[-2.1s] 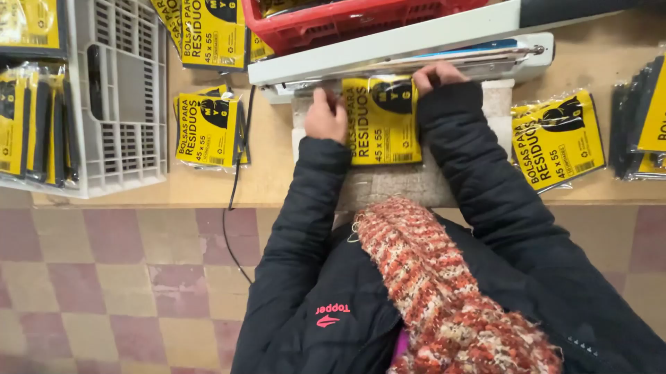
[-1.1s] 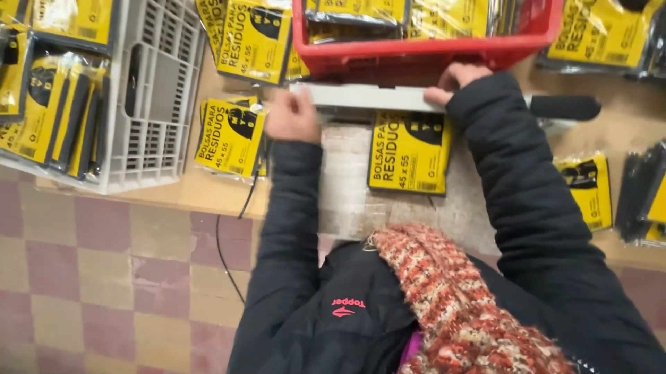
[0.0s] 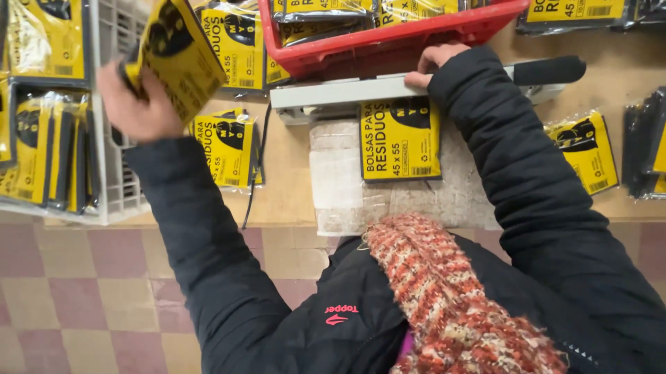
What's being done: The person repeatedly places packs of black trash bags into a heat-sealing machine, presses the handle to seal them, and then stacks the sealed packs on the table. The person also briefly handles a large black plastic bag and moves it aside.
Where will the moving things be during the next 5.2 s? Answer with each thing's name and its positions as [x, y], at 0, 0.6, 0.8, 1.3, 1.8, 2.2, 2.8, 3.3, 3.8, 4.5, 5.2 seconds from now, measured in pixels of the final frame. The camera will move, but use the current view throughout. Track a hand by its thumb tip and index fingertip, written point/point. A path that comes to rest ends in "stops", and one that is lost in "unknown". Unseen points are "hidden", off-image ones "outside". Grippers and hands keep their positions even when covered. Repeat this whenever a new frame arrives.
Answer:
heat sealer lever with black handle: [427, 85] [462, 78] [462, 78] [462, 78] [462, 78] [462, 78] [426, 84] [415, 77] [422, 65] [438, 70] [501, 64]
yellow pack of trash bags: [401, 139] [401, 139] [408, 133] [544, 143] [578, 134] stops
yellow pack of trash bags: [179, 57] [279, 201] [298, 194] [400, 183] [404, 162] [406, 148] [401, 136] [405, 127] [405, 127] [405, 127] [470, 115]
yellow pack of trash bags: [234, 48] [234, 48] [234, 48] [234, 48] [234, 48] [234, 48] [234, 48] [234, 48] [243, 59] [225, 133] [384, 177]
left hand: [141, 67]/[128, 58] [233, 205]/[231, 197] [252, 198]/[250, 194] [341, 172]/[342, 164] [357, 132]/[358, 132] [366, 122]/[355, 126] [361, 110]/[355, 117] [226, 55]/[218, 68] [228, 53]/[213, 54] [164, 135]/[161, 127] [312, 178]/[319, 176]
right hand: [408, 82]/[425, 71] [419, 122]/[436, 114] [421, 125]/[448, 98] [574, 126]/[599, 120] [430, 124]/[435, 120] [436, 104]/[447, 109] [420, 66]/[440, 61] [418, 73]/[437, 59] [418, 76]/[436, 66] [428, 51]/[432, 44] [504, 100]/[516, 83]

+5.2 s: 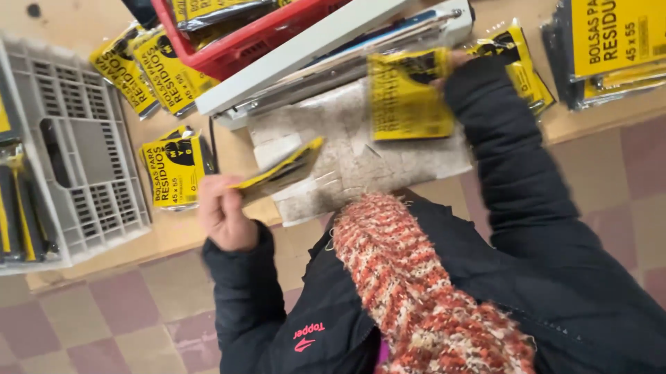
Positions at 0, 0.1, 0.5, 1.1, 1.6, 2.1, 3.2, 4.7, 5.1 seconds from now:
heat sealer lever with black handle: [338, 29] [338, 29] [338, 29] [338, 29] [347, 65] [330, 71] [338, 60] [367, 40] [367, 40]
yellow pack of trash bags: [411, 95] [453, 89] [506, 87] [506, 87] [506, 87] [506, 87] [506, 87] hidden hidden
yellow pack of trash bags: [279, 173] [304, 172] [350, 141] [354, 124] [356, 119] [515, 77] stops
yellow pack of trash bags: [173, 70] [173, 70] [173, 70] [173, 70] [173, 70] [173, 70] [126, 61] [350, 136] [355, 123]
left hand: [232, 186]/[240, 183] [255, 180]/[262, 177] [304, 124]/[309, 120] [309, 107]/[301, 115] [309, 107]/[303, 115] [185, 79]/[167, 86] [129, 68]/[103, 61] [302, 109]/[308, 112] [312, 108]/[307, 108]
right hand: [442, 72]/[451, 54] [481, 63]/[491, 47] [378, 102]/[380, 96] [375, 76]/[384, 72] [336, 56]/[357, 42] [338, 73]/[355, 49] [335, 54]/[345, 39] [377, 99]/[376, 97] [376, 73]/[383, 73]

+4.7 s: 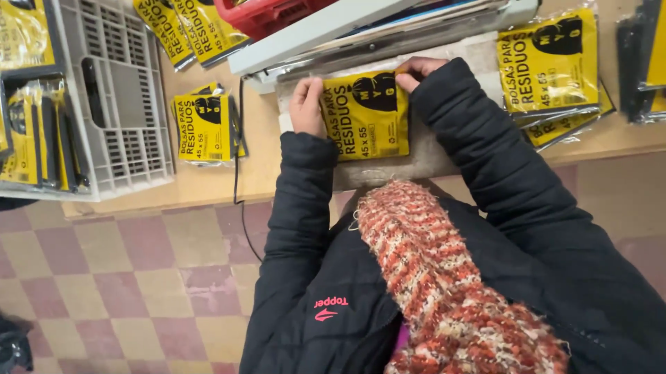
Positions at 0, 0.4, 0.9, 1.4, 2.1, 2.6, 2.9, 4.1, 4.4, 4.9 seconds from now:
heat sealer lever with black handle: [390, 6] [390, 6] [390, 6] [390, 28] [397, 33] [399, 16] [403, 13] outside stops
yellow pack of trash bags: [365, 115] [375, 101] [373, 94] [365, 92] [371, 77] [371, 77] [371, 77] [542, 49] [558, 30] [558, 30]
yellow pack of trash bags: [213, 23] [213, 23] [213, 23] [213, 23] [216, 29] [124, 20] [188, 103] [358, 130] [371, 103] [373, 64]
left hand: [318, 82]/[324, 85] [328, 81]/[323, 80] [331, 74]/[325, 80] [326, 74]/[318, 84] [210, 23]/[183, 26] [117, 36]/[77, 18] [164, 124]/[149, 118] [321, 125]/[317, 114] [329, 82]/[334, 82] [334, 45]/[325, 50]
right hand: [399, 77]/[399, 75] [401, 47]/[409, 48] [408, 39]/[426, 42] [373, 17]/[395, 6] [381, 32]/[400, 17] [383, 12]/[401, 0] [384, 5]/outside [553, 31]/[573, 23] [407, 71]/[407, 52] [396, 17]/[413, 21]

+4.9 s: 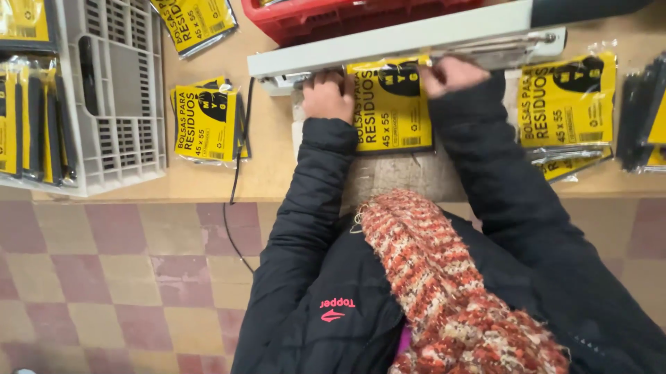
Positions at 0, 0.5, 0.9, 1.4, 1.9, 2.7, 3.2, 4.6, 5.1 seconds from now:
heat sealer lever with black handle: [442, 28] [418, 49] [411, 50] [410, 50] [404, 30] [427, 14] [427, 14] [420, 42] [408, 52]
yellow pack of trash bags: [390, 106] [382, 100] [382, 100] [382, 100] [382, 100] [543, 95] [558, 121] stops
yellow pack of trash bags: [195, 16] [195, 16] [196, 7] [193, 7] [205, 143] [357, 133] [389, 117] [391, 112] [391, 112]
left hand: [351, 81]/[341, 83] [299, 78]/[295, 93] [200, 20]/[164, 28] [178, 20]/[165, 19] [167, 152]/[165, 136] [305, 134]/[311, 120] [342, 93]/[342, 92] [325, 87]/[317, 95] [206, 108]/[169, 99]
right hand: [421, 69]/[436, 74] [405, 39]/[425, 28] [399, 41]/[417, 34] [397, 40]/[416, 33] [411, 14]/[411, 9] [485, 96]/[499, 65] [426, 73]/[429, 73] [421, 38]/[442, 25] [424, 47]/[442, 34]

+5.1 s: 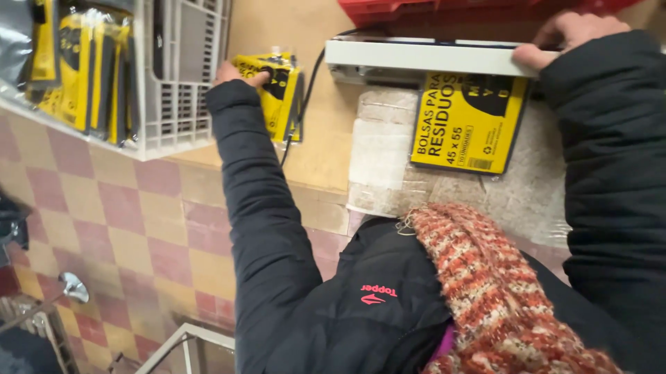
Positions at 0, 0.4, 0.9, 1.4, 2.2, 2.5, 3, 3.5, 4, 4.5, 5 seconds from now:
heat sealer lever with black handle: [510, 60] [520, 62] [543, 84] [632, 105] [632, 105] [632, 105] [632, 105] [632, 105] [515, 60] [493, 69] [478, 81]
yellow pack of trash bags: [468, 122] [468, 122] [468, 122] [474, 121] outside stops
yellow pack of trash bags: [265, 96] [253, 96] [312, 157] [389, 190] [444, 151] [455, 149] [447, 127] [454, 111] [456, 109] [448, 125] [448, 125]
left hand: [264, 77]/[230, 63] [231, 67]/[223, 63] [283, 135]/[273, 123] [356, 157]/[354, 146] [409, 107]/[415, 99] [403, 106]/[410, 102] [412, 73]/[402, 70] [415, 66]/[402, 70] [415, 67]/[402, 76] [302, 80]/[292, 90] [250, 82]/[224, 79]
right hand: [522, 52]/[545, 40] [507, 52]/[533, 36] [541, 38]/[554, 25] [491, 103]/[514, 90] [563, 124]/[597, 91] [501, 126]/[498, 115] [507, 62]/[514, 57] [503, 69]/[520, 70] [491, 31]/[526, 21] [482, 54]/[512, 41] [484, 64]/[512, 52]

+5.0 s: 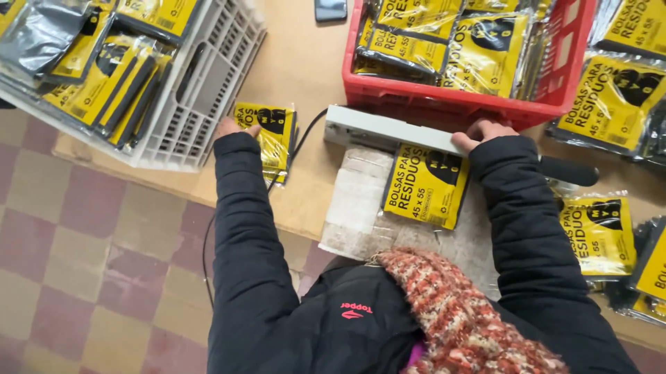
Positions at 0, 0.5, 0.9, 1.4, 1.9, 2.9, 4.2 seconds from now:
heat sealer lever with black handle: [458, 143] [467, 132] [508, 118] [508, 118] [508, 118] [508, 118] [495, 117]
yellow pack of trash bags: [427, 186] [427, 186] [427, 186] [450, 169] [527, 214] [596, 217] [596, 217]
yellow pack of trash bags: [262, 135] [270, 131] [296, 161] [380, 197] [434, 201] [406, 193] [429, 169]
left hand: [256, 128]/[232, 123] [247, 123]/[236, 125] [265, 151]/[260, 142] [354, 174]/[357, 167] [437, 179]/[433, 150] [385, 149]/[371, 146] [399, 143]/[394, 143]
right hand: [457, 138]/[474, 134] [458, 124]/[474, 120] [495, 118]/[494, 116] [469, 168]/[483, 168] [558, 217]/[579, 210] [487, 183]/[508, 167] [472, 100]/[491, 102]

